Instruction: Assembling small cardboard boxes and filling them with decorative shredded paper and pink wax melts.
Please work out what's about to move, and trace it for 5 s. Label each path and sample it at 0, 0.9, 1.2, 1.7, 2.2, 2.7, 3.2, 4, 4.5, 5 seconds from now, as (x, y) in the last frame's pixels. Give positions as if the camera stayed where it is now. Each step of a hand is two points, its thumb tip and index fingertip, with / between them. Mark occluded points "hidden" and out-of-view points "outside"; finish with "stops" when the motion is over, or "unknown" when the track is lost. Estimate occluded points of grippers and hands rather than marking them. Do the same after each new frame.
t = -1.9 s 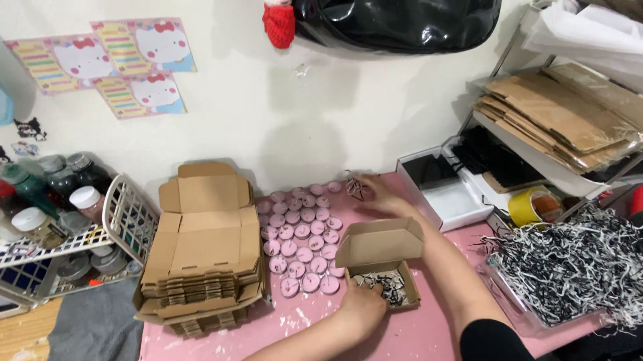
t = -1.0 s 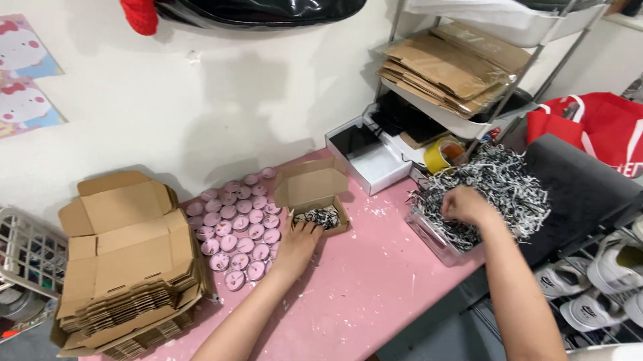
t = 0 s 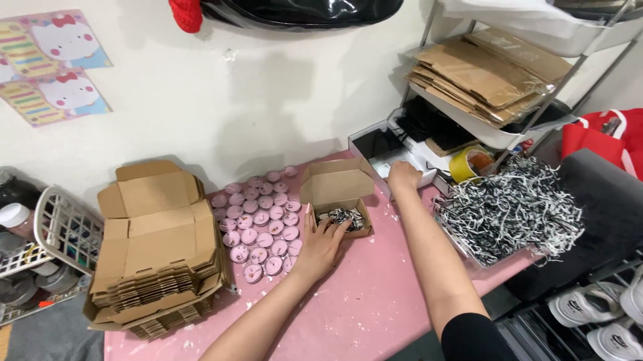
small brown cardboard box: (339, 203) (352, 204) (357, 205) (360, 198) (381, 204) (376, 197) stops
small clear plastic bag: hidden (363, 207) (353, 209) (343, 220) (338, 213) (330, 213) (330, 216) (319, 254) (321, 262) (307, 257)
left hand: (341, 245)/(346, 220) (354, 248)/(355, 231) (328, 221)/(329, 211) (326, 215)/(328, 214) (322, 214)/(325, 215) (318, 206)/(290, 178) (322, 220)/(319, 218) (325, 237)/(326, 212) (325, 242)/(326, 236) (306, 237)/(305, 236)
right hand: (387, 178)/(396, 172) (372, 201)/(376, 187) (365, 204)/(366, 199) (357, 208)/(348, 208) (356, 212)/(358, 200) (350, 216)/(347, 211) (344, 225)/(340, 209) (341, 242)/(340, 238) (340, 230)/(335, 249) (312, 258)/(307, 226)

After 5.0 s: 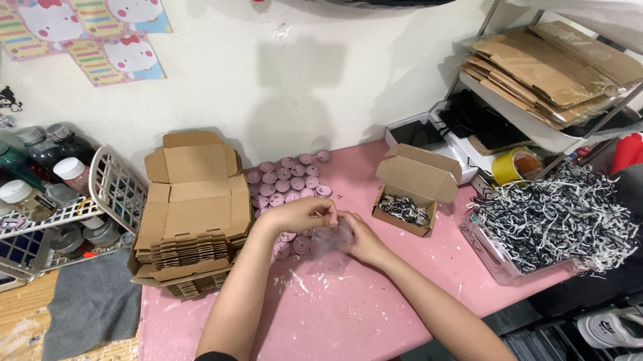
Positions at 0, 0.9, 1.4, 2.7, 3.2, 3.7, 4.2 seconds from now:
small clear plastic bag: (333, 244) (337, 251) (339, 252) (342, 250) (339, 246) (348, 254) (360, 228)
round pink wax melt: hidden (358, 214) (360, 218) (365, 209) (356, 224) (356, 234) hidden
left hand: (334, 224)/(333, 223) (347, 232)/(346, 230) (351, 230)/(351, 225) (353, 230)/(354, 224) (351, 219)/(351, 215) (356, 224)/(355, 214) (358, 208)/(354, 203)
right hand: (337, 245)/(335, 213) (366, 228)/(363, 203) (369, 229)/(364, 208) (372, 216)/(369, 199) (369, 225)/(361, 209) (369, 227)/(363, 211) (370, 231)/(368, 203)

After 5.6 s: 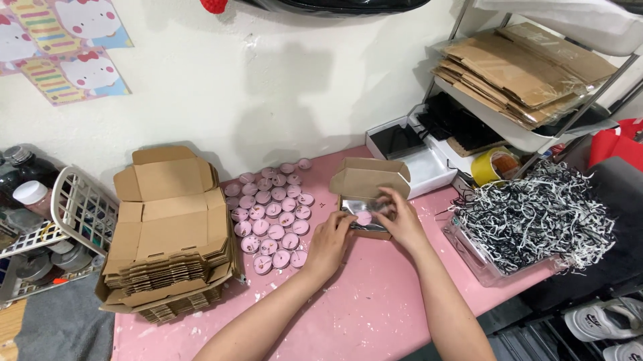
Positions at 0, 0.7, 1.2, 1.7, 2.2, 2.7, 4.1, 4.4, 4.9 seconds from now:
small brown cardboard box: (368, 203) (362, 200) (356, 202) (359, 216) (352, 212) (354, 210) (348, 198) (347, 198) (351, 204)
left hand: (351, 234)/(354, 218) (350, 230)/(338, 217) (351, 236)/(311, 193) (350, 237)/(327, 195) (347, 228)/(311, 192) (339, 235)/(325, 196) (327, 216)/(314, 184) (327, 217)/(317, 188) (335, 215)/(320, 183)
right hand: (374, 216)/(379, 189) (385, 204)/(392, 201) (382, 208)/(390, 184) (386, 211)/(384, 191) (376, 221)/(371, 198) (366, 237)/(366, 196) (369, 208)/(377, 180) (369, 211)/(377, 180) (375, 201)/(368, 192)

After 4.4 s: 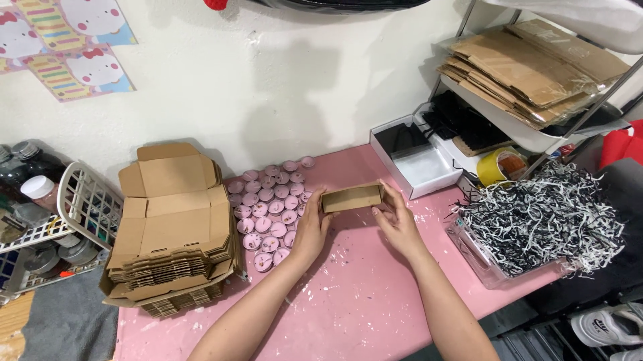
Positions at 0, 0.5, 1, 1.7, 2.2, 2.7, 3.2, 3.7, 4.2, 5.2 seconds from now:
small brown cardboard box: (352, 199) (356, 204) (357, 209) (355, 214) (354, 214) (360, 224) (357, 194) (349, 151) (347, 147) (349, 153)
small brown cardboard box: (173, 204) (173, 204) (173, 204) (173, 204) (173, 204) (173, 204) (173, 204) (173, 204) (173, 204) (161, 220)
left hand: (331, 216)/(322, 187) (340, 215)/(324, 182) (346, 219)/(322, 185) (322, 207)/(336, 195) (333, 213)/(332, 195) (342, 251)/(338, 203) (341, 218)/(343, 198) (342, 172)/(341, 154) (343, 170)/(339, 148) (188, 265)/(186, 262)
right hand: (374, 211)/(382, 180) (380, 202)/(373, 193) (376, 202)/(380, 182) (394, 200)/(372, 198) (378, 217)/(368, 200) (371, 246)/(368, 209) (360, 217)/(354, 197) (351, 171)/(347, 150) (346, 170)/(347, 148) (217, 248)/(215, 241)

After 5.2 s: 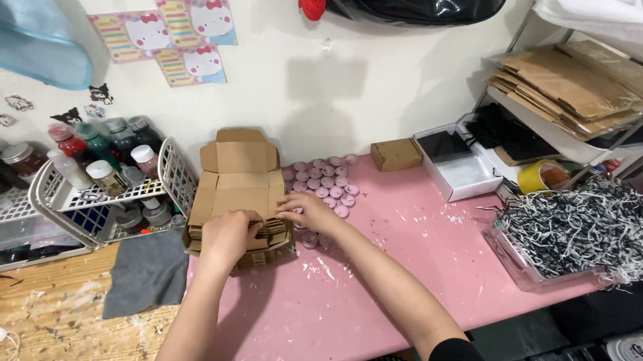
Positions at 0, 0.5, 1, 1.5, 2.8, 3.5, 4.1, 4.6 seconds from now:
small brown cardboard box: (239, 186) (236, 178) (259, 175) (417, 168) (430, 205) (426, 204) (421, 196) (417, 201)
left hand: (259, 225)/(256, 223) (257, 223)/(257, 201) (317, 231)/(299, 199) (374, 195)/(356, 151) (418, 266)/(419, 200) (404, 225)/(400, 205) (396, 219)/(386, 191) (401, 219)/(395, 195)
right hand: (281, 217)/(278, 211) (272, 198)/(274, 194) (325, 165)/(323, 162) (462, 226)/(465, 217) (463, 225)/(461, 202) (432, 228)/(446, 211) (431, 227)/(457, 199) (417, 231)/(429, 214)

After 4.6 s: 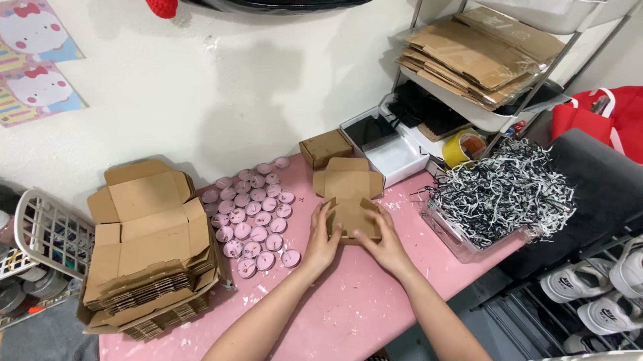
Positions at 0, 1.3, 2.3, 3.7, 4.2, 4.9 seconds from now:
small brown cardboard box: (351, 204) (345, 198) (345, 198) (344, 200) (339, 200) (334, 197)
clump of black and white shredded paper: hidden (456, 189) (397, 172) (342, 212) (345, 212) (342, 223)
left hand: (338, 225)/(328, 201) (456, 213)/(442, 181) (463, 230)/(446, 200) (326, 207)/(325, 187) (347, 241)/(340, 237) (343, 236)/(336, 208)
right hand: (356, 234)/(365, 213) (464, 193)/(465, 182) (421, 171)/(409, 156) (353, 221)/(348, 208) (342, 194)/(340, 182) (351, 220)/(342, 219)

